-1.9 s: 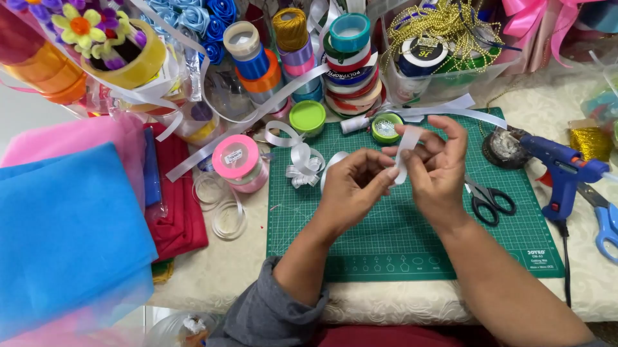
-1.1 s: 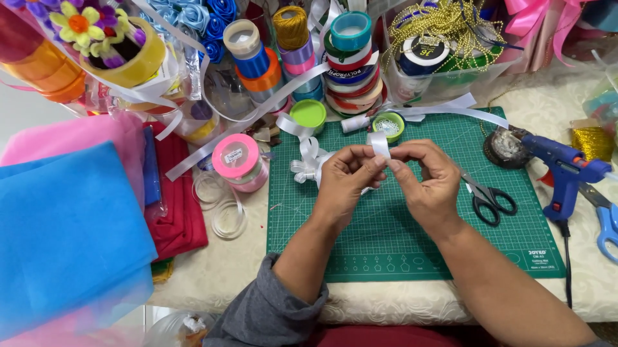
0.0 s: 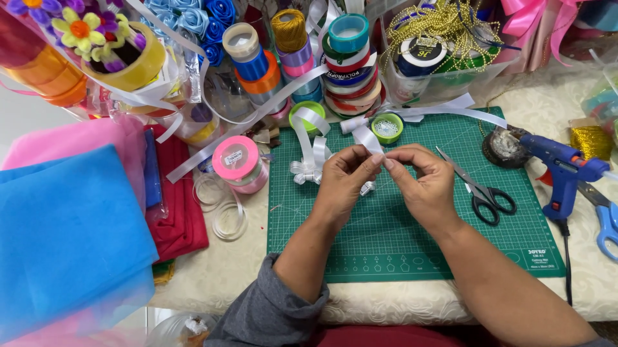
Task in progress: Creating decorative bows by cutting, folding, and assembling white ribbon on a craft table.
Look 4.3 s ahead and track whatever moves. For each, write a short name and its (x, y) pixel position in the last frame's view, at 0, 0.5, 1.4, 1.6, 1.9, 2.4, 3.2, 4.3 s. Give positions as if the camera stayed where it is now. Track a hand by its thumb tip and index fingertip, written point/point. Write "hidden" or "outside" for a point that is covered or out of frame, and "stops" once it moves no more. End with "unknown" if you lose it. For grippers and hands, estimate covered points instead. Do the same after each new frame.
white ribbon bow: (368, 149) (364, 147) (359, 144) (359, 144) (358, 145) (354, 145) (344, 159) (342, 164)
black-handled scissors: (480, 194) (480, 194) (480, 194) (480, 194) (480, 194) (475, 193) (475, 219) (399, 231)
left hand: (382, 157)/(375, 160) (380, 155)/(376, 161) (381, 155)/(372, 156) (384, 159)/(379, 161) (379, 157)/(375, 159) (376, 157)/(376, 163) (382, 161)/(384, 165) (386, 167)/(387, 170)
right hand: (388, 159)/(385, 158) (384, 161)/(381, 164) (379, 164)/(379, 165) (379, 165)/(378, 166) (379, 165)/(378, 169) (483, 211)/(495, 212) (485, 240)/(491, 241) (391, 246)/(396, 249)

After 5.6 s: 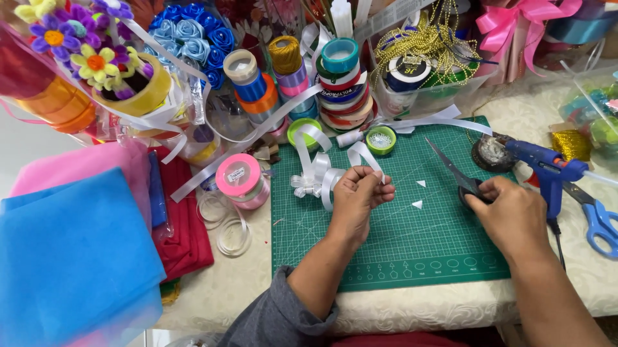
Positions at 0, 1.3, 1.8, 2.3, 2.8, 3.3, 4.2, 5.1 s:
white ribbon bow: (348, 172) (397, 170) (371, 176) (382, 186) (359, 181) (340, 163) (354, 153) (347, 164)
left hand: (379, 172)/(374, 175) (400, 181)/(393, 164) (391, 172)/(397, 173) (388, 173)/(394, 176) (306, 147)/(315, 145) (241, 148)/(250, 143) (212, 162)/(218, 156) (198, 169)/(196, 164)
right hand: (466, 196)/(482, 191) (392, 195)/(397, 187) (398, 180)/(397, 169) (395, 180)/(398, 174) (413, 172)/(414, 168) (451, 133)/(458, 131) (507, 117)/(513, 118) (520, 116)/(527, 118)

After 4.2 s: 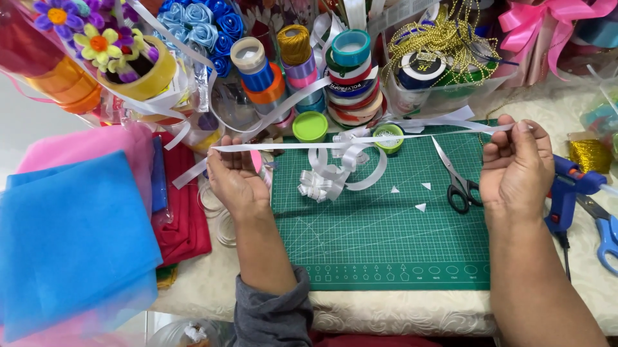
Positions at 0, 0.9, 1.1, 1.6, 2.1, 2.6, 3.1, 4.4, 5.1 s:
white ribbon bow: (355, 151) (347, 162) (361, 160) (369, 152) (374, 153) (370, 157) (366, 156) (356, 162) (369, 147)
left hand: (210, 151)/(218, 145) (196, 158)/(195, 152) (239, 138)/(225, 130) (271, 137)/(239, 120) (373, 160)/(362, 137) (388, 170)/(386, 168) (384, 167)/(387, 173) (227, 143)/(236, 145) (213, 151)/(228, 141)
right hand: (518, 123)/(525, 124) (533, 123)/(540, 125) (491, 127)/(504, 122) (406, 164)/(408, 152) (394, 157)/(394, 154) (388, 171)/(388, 171) (389, 174)/(390, 172) (518, 120)/(522, 121) (564, 123)/(567, 122)

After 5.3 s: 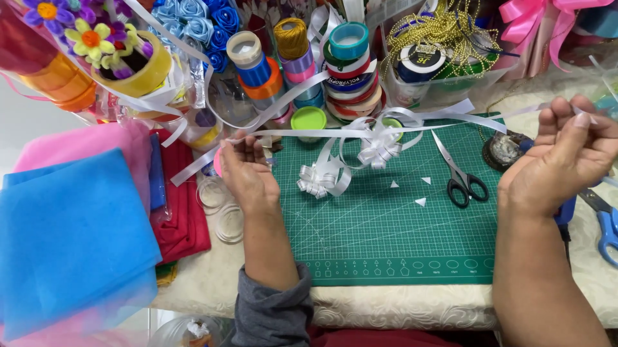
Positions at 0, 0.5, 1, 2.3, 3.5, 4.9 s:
white ribbon bow: (380, 145) (405, 157) (423, 158) stops
white ribbon bow: (319, 178) (333, 175) (341, 175) (324, 172) (407, 231) (346, 205)
left hand: (222, 143)/(236, 135) (323, 169)/(341, 158) (337, 159)/(342, 152) (388, 183)/(388, 174) (402, 96)/(406, 99) (288, 54)/(305, 66)
right hand: (585, 120)/(586, 122) (415, 158)/(417, 156) (373, 182)/(359, 154) (398, 179)/(387, 189) (415, 96)/(417, 82) (446, 85)/(458, 83)

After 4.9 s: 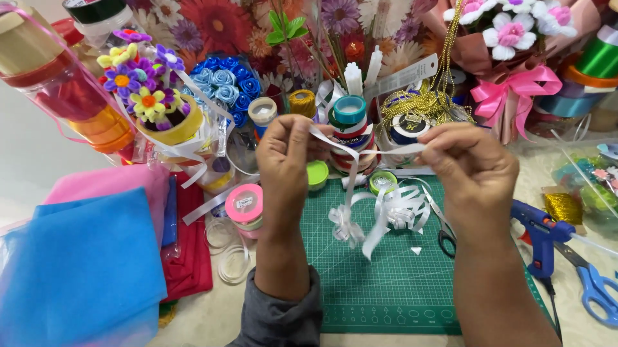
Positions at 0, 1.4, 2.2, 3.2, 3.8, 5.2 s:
white ribbon bow: (348, 225) (392, 245) (356, 215) (384, 237) (379, 249) (348, 163)
left hand: (304, 121)/(316, 129) (355, 156)/(354, 166) (385, 186)/(386, 167) (380, 162)/(381, 127) (389, 158)/(392, 162) (180, 133)/(193, 123)
right hand: (423, 149)/(431, 148) (416, 163)/(415, 161) (435, 191)/(425, 188) (383, 177)/(386, 169) (389, 165)/(392, 155) (600, 112)/(588, 118)

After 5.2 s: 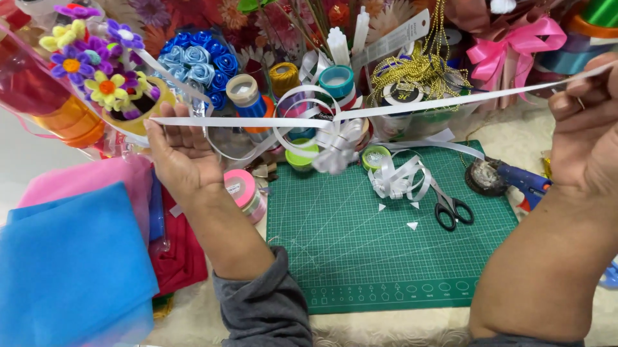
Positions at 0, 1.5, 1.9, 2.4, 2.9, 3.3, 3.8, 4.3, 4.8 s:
white ribbon bow: (336, 143) (328, 199) stops
black-handled scissors: (445, 204) (445, 204) (445, 199) (514, 239) (523, 271) (435, 219) (421, 235) (434, 247) (409, 259)
larger triangular white ribbon scrap: (412, 226) (412, 226) (412, 226) (412, 226) (482, 235) (502, 241) stops
left hand: (148, 122)/(163, 110) (396, 256)/(390, 193) (439, 293)/(415, 280) (430, 240)/(389, 197) (475, 234)/(476, 216) (425, 233)/(429, 231) (400, 249)/(409, 262) (319, 214)/(322, 214) (320, 199)/(295, 186)
right hand: (614, 66)/(599, 74) (399, 234)/(403, 206) (434, 203)/(448, 185) (502, 242)/(494, 229) (499, 256)/(500, 248) (421, 197)/(423, 198) (423, 224)/(402, 228) (431, 232)/(408, 225) (400, 253)/(400, 233)

